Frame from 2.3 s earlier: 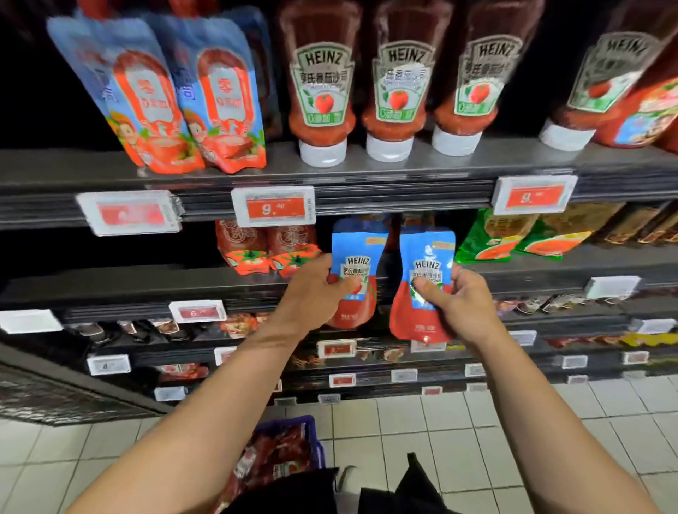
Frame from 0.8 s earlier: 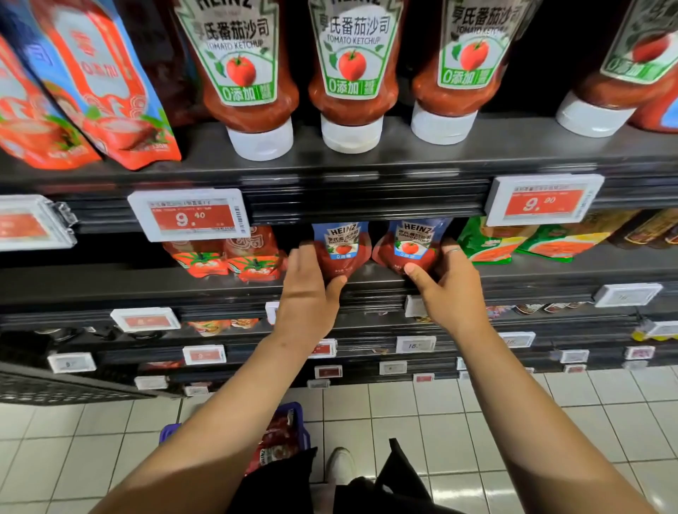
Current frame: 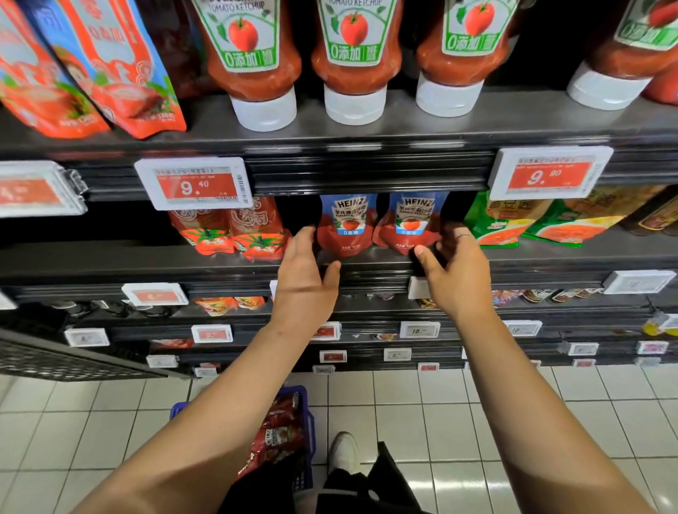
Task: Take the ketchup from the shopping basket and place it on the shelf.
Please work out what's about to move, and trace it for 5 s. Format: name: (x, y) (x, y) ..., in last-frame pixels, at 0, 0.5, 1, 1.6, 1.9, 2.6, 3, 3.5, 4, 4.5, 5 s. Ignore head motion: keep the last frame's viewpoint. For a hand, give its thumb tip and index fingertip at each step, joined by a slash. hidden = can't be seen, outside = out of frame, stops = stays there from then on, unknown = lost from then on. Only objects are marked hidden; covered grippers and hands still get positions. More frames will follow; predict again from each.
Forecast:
red Heinz ketchup pouch: hidden (237, 426) (237, 426) (237, 426) (237, 426) (230, 444) (179, 452) (90, 413) outside outside outside
red Heinz ketchup pouch: hidden hidden hidden hidden hidden (252, 414) (216, 429) (124, 433) outside outside outside
left hand: (335, 262)/(320, 229) (231, 355)/(238, 344) (109, 452)/(108, 465) (111, 509)/(117, 492) (175, 475)/(179, 452) (210, 443)/(205, 419) (158, 468)/(182, 453) (81, 449)/(96, 421) outside outside outside
right hand: (417, 248)/(433, 229) (380, 334)/(390, 323) (238, 481)/(243, 473) (206, 488)/(216, 489) (234, 462)/(245, 452) (244, 433)/(234, 417) (212, 433)/(208, 429) (105, 447)/(118, 421) outside outside outside

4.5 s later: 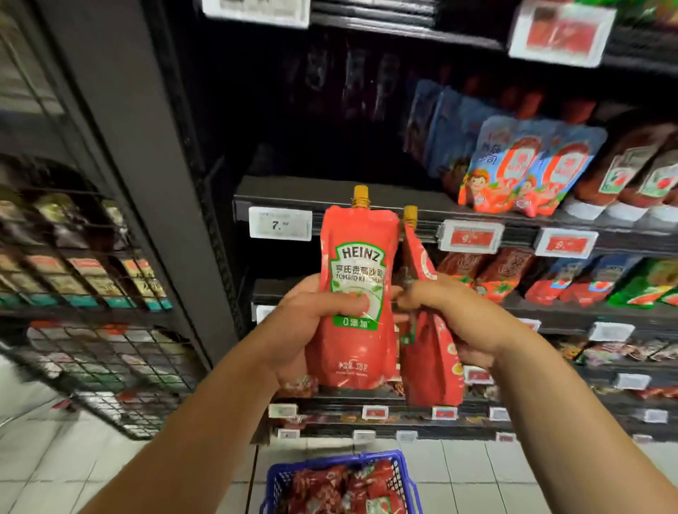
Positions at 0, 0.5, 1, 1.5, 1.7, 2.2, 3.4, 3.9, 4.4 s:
red Heinz ketchup pouch: (357, 295) (285, 173) (294, 120) (293, 115) (291, 114) (286, 102) (285, 75) (281, 72) (288, 66)
red Heinz ketchup pouch: (427, 318) (392, 178) (407, 145) (384, 115) (366, 108) (365, 100) (341, 80) (340, 73) (337, 69)
left hand: (367, 308)/(384, 282) (300, 173)/(300, 159) (305, 128)/(293, 102) (322, 161)/(289, 109) (317, 161)/(286, 112) (310, 147)/(267, 109) (299, 99)/(258, 38) (297, 111)/(261, 50) (293, 109)/(276, 69)
right hand: (392, 308)/(374, 300) (412, 170)/(375, 161) (385, 134)/(377, 143) (373, 101)/(374, 107) (351, 83)/(354, 90) (351, 123)/(371, 103) (344, 78)/(356, 81) (336, 84)/(352, 67) (324, 94)/(356, 66)

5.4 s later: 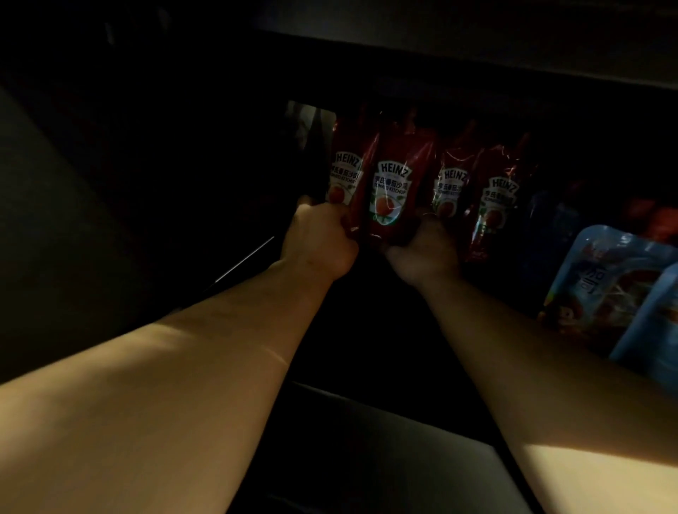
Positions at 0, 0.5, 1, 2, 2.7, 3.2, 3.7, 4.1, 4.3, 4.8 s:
left hand: (345, 234)/(353, 214) (339, 230)/(354, 225) (317, 250)/(317, 234) outside unknown
right hand: (372, 238)/(404, 210) (383, 241)/(409, 218) (447, 256)/(457, 254) unknown

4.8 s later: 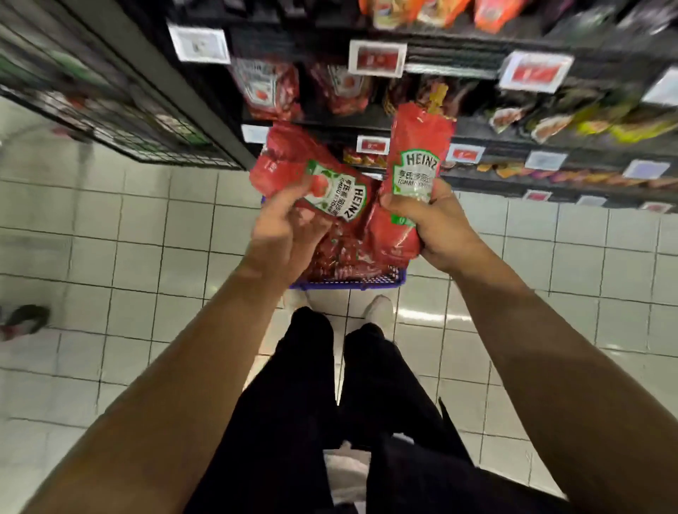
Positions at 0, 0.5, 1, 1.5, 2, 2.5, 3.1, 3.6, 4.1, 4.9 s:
red Heinz ketchup pouch: (321, 184) (351, 163) hidden hidden hidden hidden hidden hidden hidden hidden
red Heinz ketchup pouch: (410, 183) outside hidden hidden hidden hidden hidden hidden hidden hidden
left hand: (320, 185)/(329, 183) (302, 225)/(332, 160) outside unknown
right hand: (379, 208)/(387, 189) outside unknown

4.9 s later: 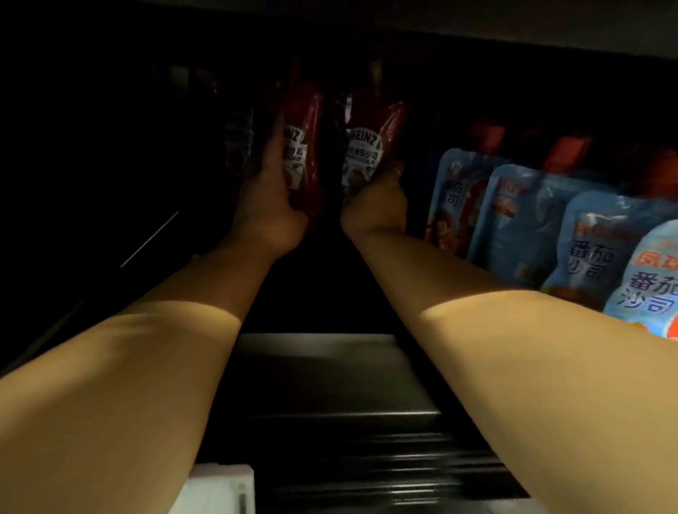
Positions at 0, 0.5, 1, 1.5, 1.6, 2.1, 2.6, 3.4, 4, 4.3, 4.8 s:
red Heinz ketchup pouch: (293, 154) (301, 155) (309, 152) (345, 145) (355, 145) (359, 142) (351, 142) stops
red Heinz ketchup pouch: (368, 152) (389, 149) (391, 146) (393, 145) (394, 144) (399, 143) (402, 139) (402, 142) (400, 141) (399, 150) (399, 150)
left hand: (314, 204)/(276, 116) (313, 214)/(277, 115) (314, 211)/(278, 121) (330, 205)/(315, 125) (338, 204)/(326, 128) (335, 216)/(336, 143) (351, 225)/(356, 179) (272, 177)/(227, 161) (305, 194)/(280, 172) (319, 216)/(298, 191) (313, 223)/(295, 189)
right hand: (355, 185)/(398, 156) (363, 185)/(419, 158) (365, 185)/(387, 153) (373, 186)/(385, 157) (367, 185)/(386, 157) (364, 170)/(379, 164) (355, 198)/(379, 174) (350, 176)/(397, 162) (327, 214)/(357, 175) (323, 222)/(344, 186) (323, 223)/(342, 184)

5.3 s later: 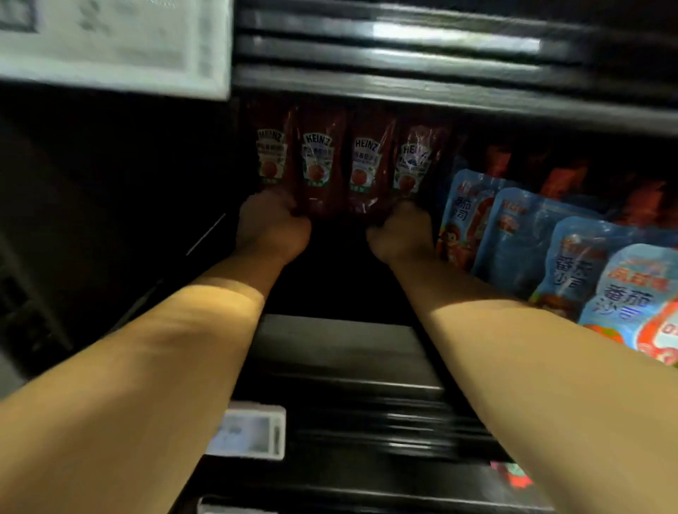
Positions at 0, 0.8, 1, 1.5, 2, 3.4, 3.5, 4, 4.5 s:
left hand: (301, 215)/(299, 207) (264, 273)/(272, 254) (239, 333)/(245, 309) outside outside outside outside outside outside
right hand: (369, 227)/(382, 216) (455, 331)/(447, 323) (534, 423)/(543, 428) outside outside outside outside outside outside

